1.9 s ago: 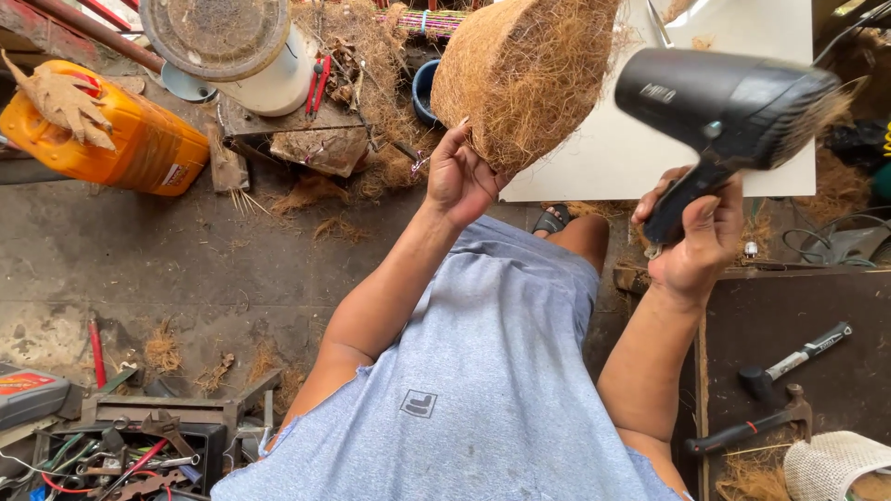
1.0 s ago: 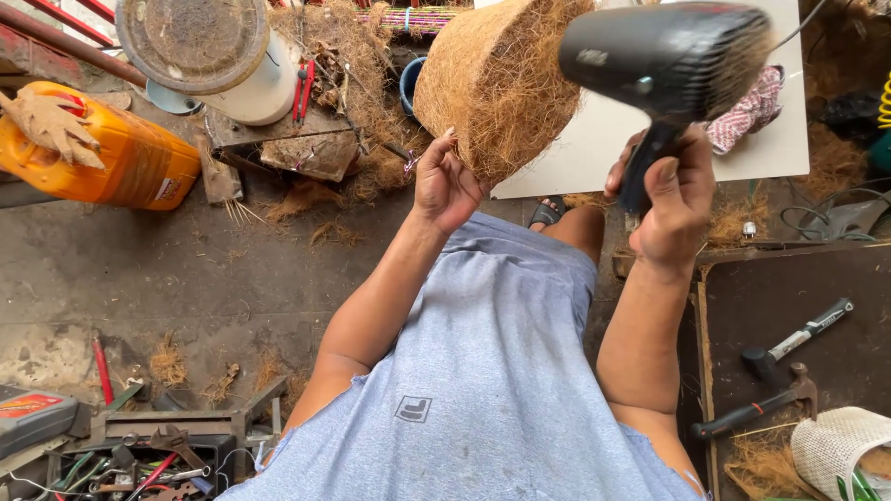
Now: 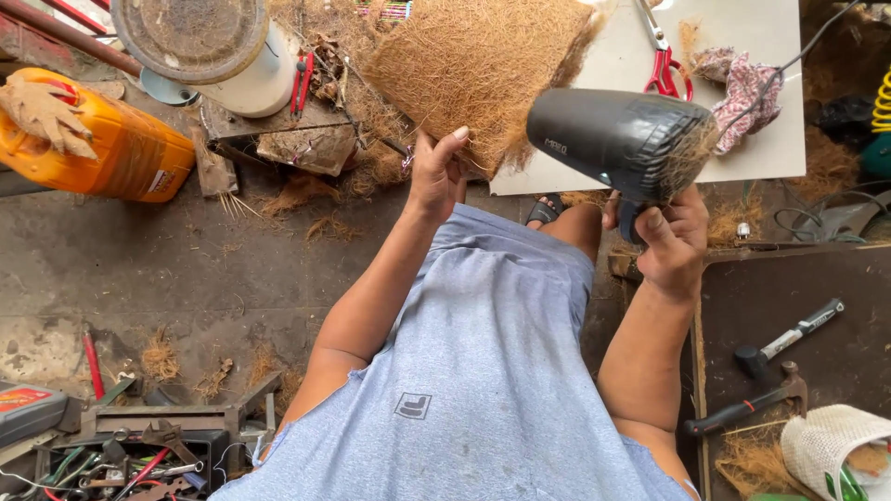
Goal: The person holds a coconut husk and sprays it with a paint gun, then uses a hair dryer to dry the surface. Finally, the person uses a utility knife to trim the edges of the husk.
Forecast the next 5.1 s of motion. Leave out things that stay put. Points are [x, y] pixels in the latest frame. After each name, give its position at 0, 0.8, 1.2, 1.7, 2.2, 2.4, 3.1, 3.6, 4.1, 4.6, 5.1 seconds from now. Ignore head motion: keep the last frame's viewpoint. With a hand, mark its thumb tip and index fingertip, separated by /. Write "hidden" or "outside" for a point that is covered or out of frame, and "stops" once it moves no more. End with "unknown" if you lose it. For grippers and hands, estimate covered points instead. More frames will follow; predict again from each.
brown coconut fiber pot: [480, 72] [470, 75] [434, 56] [444, 56] outside outside outside outside outside outside [870, 312]
black hair dryer: [624, 146] [681, 102] [640, 44] outside outside outside outside outside outside hidden hidden
left hand: [464, 129]/[451, 109] [461, 138]/[416, 102] [427, 137]/[413, 112] [432, 133]/[415, 100] [499, 69]/[478, 39] [541, 16]/outside outside outside [873, 166]/[854, 123] [874, 314]/outside [832, 308]/[850, 280]
right hand: [655, 208]/[635, 173] [683, 181]/[683, 139] [634, 106]/[656, 71] outside unknown

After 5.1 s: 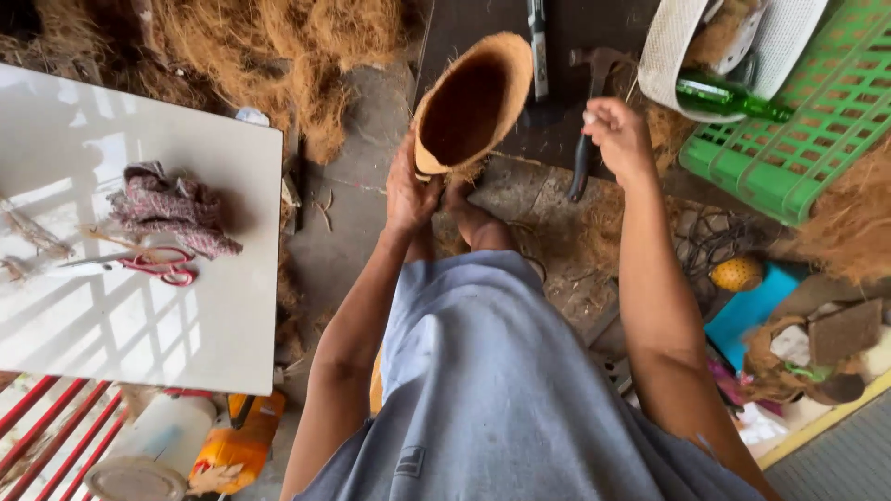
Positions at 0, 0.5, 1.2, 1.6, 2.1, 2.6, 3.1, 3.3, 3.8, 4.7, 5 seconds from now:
brown coconut fiber pot: [471, 106] [485, 55] [505, 67] [497, 66] [487, 66] [492, 64] [500, 68] [500, 69] [503, 69] stops
rubber mallet with green and grey handle: [539, 58] [539, 58] [631, 76] [653, 118] [519, 64] [525, 50] [513, 54] [506, 52] [501, 58] [475, 108] [473, 112]
left hand: [442, 166]/[418, 125] [446, 105]/[426, 71] [477, 115]/[450, 83] [469, 146]/[434, 104] [462, 115]/[442, 85] [487, 139]/[447, 85] [473, 125]/[448, 85] [474, 119]/[445, 81] [467, 117]/[447, 83] stops
right hand: [585, 113]/[586, 103] [559, 36]/[555, 17] [636, 62]/[645, 55] [705, 139]/[730, 111] [529, 74]/[541, 52] [537, 59]/[560, 33] [520, 65]/[538, 41] [516, 61]/[528, 42] [509, 68]/[523, 52] [478, 121]/[492, 104] [470, 127]/[478, 109]

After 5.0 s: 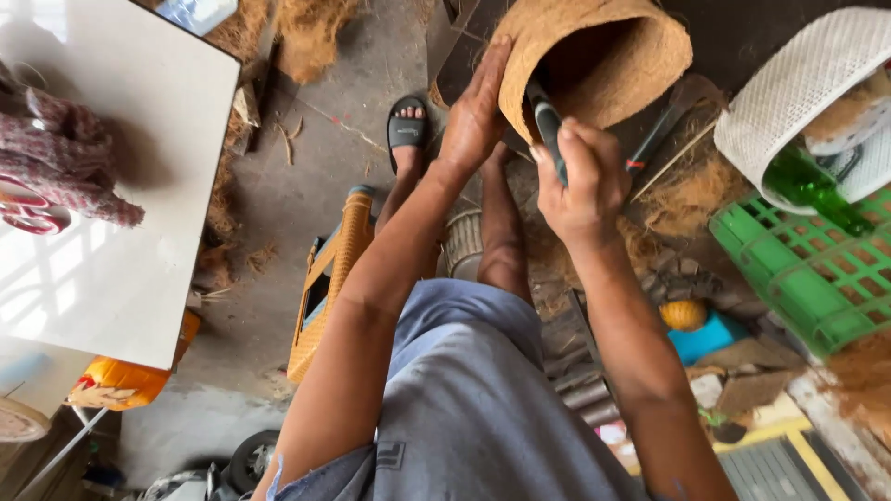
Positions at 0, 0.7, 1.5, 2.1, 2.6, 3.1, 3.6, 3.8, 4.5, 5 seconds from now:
brown coconut fiber pot: [592, 58] [587, 56] [597, 47] [600, 36] [599, 53] [607, 48] [610, 45] [605, 47] [609, 56] [604, 34]
rubber mallet with green and grey handle: [546, 118] [585, 65] [655, 43] [666, 28] [679, 51] [616, 97] [595, 109] [581, 119] [584, 109] [672, 59]
left hand: [507, 107]/[503, 41] [505, 101]/[504, 42] [546, 118]/[522, 25] [547, 106]/[534, 24] [551, 103]/[534, 24] [547, 88]/[540, 25] [545, 87]/[538, 21] [544, 101]/[535, 23] [543, 92]/[540, 32] [510, 78]/outside
right hand: [542, 147]/[568, 127] [593, 85]/[631, 64] [669, 65]/[719, 35] [672, 62]/[717, 30] [694, 57]/[744, 24] [620, 132]/[647, 107] [600, 143]/[638, 116] [586, 137]/[620, 117] [597, 141]/[617, 123] [699, 94]/[736, 84]

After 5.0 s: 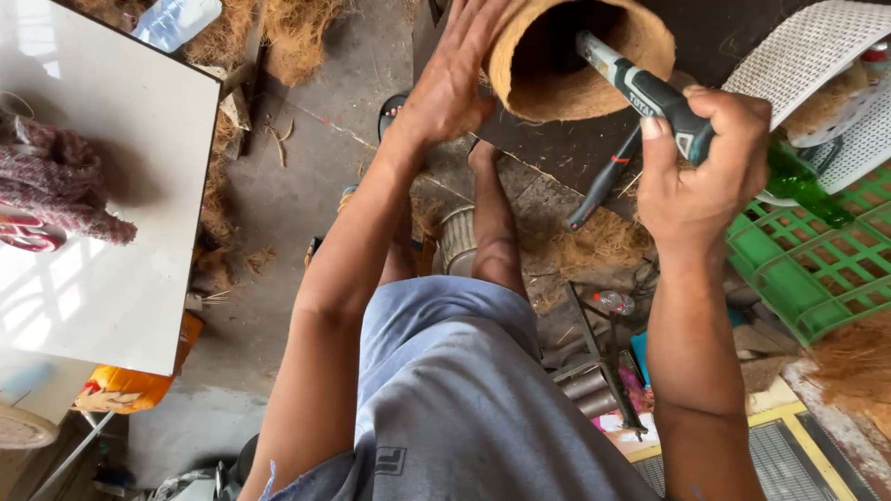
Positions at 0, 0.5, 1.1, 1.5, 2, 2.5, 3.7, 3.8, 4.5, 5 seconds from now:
rubber mallet with green and grey handle: [633, 84] [594, 93] [623, 101] [646, 85] [649, 87] [619, 92] [654, 94] [659, 99] [578, 93] [597, 97]
left hand: [490, 92]/outside [546, 109]/[486, 34] [552, 100]/[496, 28] [571, 106]/[487, 42] [542, 57]/outside [532, 60]/[515, 2] [584, 110]/[526, 52] [557, 110]/[521, 44] [542, 88]/[509, 23] [551, 89]/[518, 16]
right hand: [659, 117]/[693, 107] [603, 119]/[622, 119] [644, 114]/[656, 119] [664, 108]/[683, 103] [674, 108]/[707, 85] [628, 127]/[665, 99] [677, 148]/[710, 120] [678, 152]/[711, 122] [584, 133]/[604, 110] [612, 135]/[632, 110]

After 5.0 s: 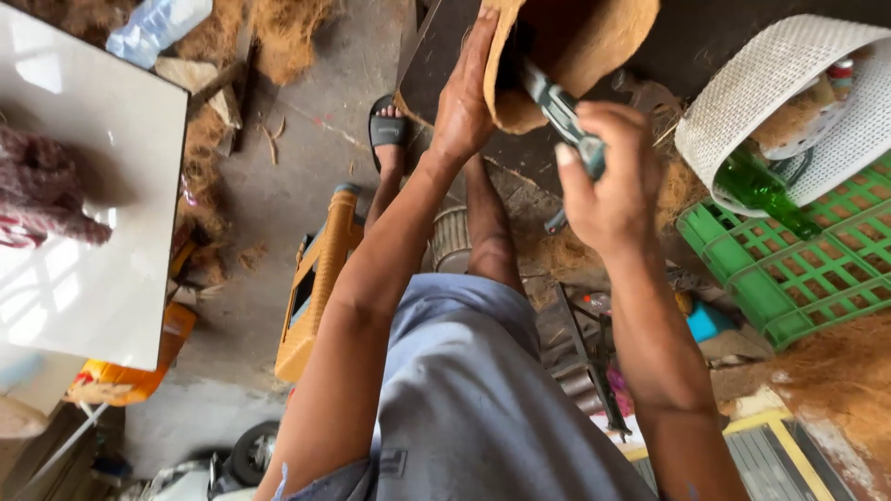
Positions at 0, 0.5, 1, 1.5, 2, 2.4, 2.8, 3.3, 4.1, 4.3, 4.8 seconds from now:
brown coconut fiber pot: [568, 45] [569, 48] [575, 50] [566, 40] [548, 49] [542, 52] [552, 52] [548, 58] [558, 72] [578, 63] [579, 69]
rubber mallet with green and grey handle: [554, 103] [534, 100] [562, 89] [611, 85] [557, 95] [529, 97] [545, 94] [590, 115] [602, 102] [595, 108] [580, 116]
left hand: [528, 89]/[492, 15] [514, 72]/[505, 7] [502, 76]/[503, 8] [517, 111]/[482, 29] [488, 60]/[463, 4] [483, 67]/[465, 8] [486, 70]/[470, 14] [489, 67]/[472, 8] [514, 109]/[481, 30] [534, 102]/[506, 32] [536, 97]/[508, 31]
right hand: [570, 140]/[587, 117] [542, 138]/[546, 117] [576, 123]/[588, 100] [636, 128]/[659, 105] [564, 137]/[591, 117] [522, 133]/[543, 112] [550, 146]/[566, 132] [599, 152]/[607, 152] [620, 150]/[642, 145] [609, 148]/[628, 145] [592, 159]/[590, 163]

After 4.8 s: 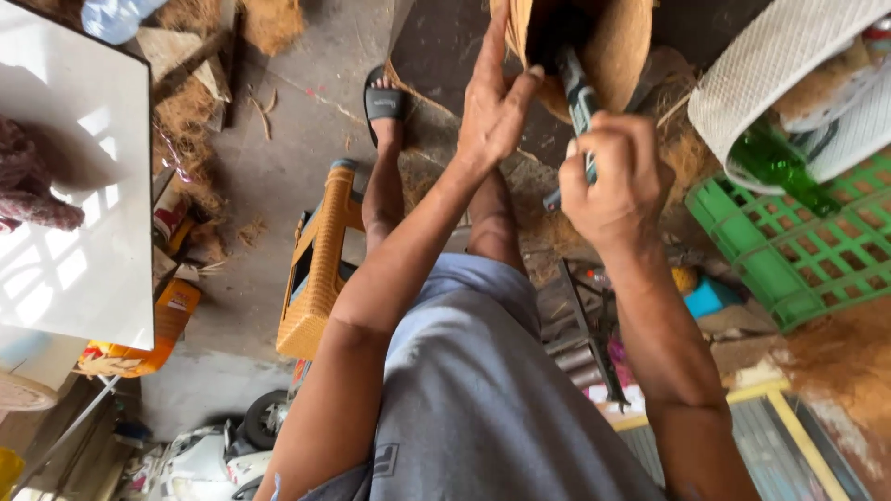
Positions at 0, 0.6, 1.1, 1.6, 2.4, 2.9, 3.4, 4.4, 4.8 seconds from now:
brown coconut fiber pot: [579, 42] [594, 47] [604, 51] [611, 52] [618, 48] [623, 52] [620, 50] [613, 45] [624, 41]
rubber mallet with green and grey handle: [579, 97] [620, 89] [606, 99] [623, 111] [607, 89] [658, 68] [655, 68] [662, 64] [682, 79]
left hand: [533, 74]/[501, 2] [526, 61]/[519, 5] [531, 114]/[514, 18] [543, 72]/[529, 3] [536, 70]/[536, 0] [543, 66]/outside unknown
right hand: [592, 144]/[589, 148] [636, 120]/[652, 117] [604, 134]/[627, 134] [641, 140]/[659, 137] [630, 143]/[628, 159] [691, 104]/[687, 138] [693, 104]/[696, 111] [697, 94]/[704, 96] [723, 121]/[719, 126]

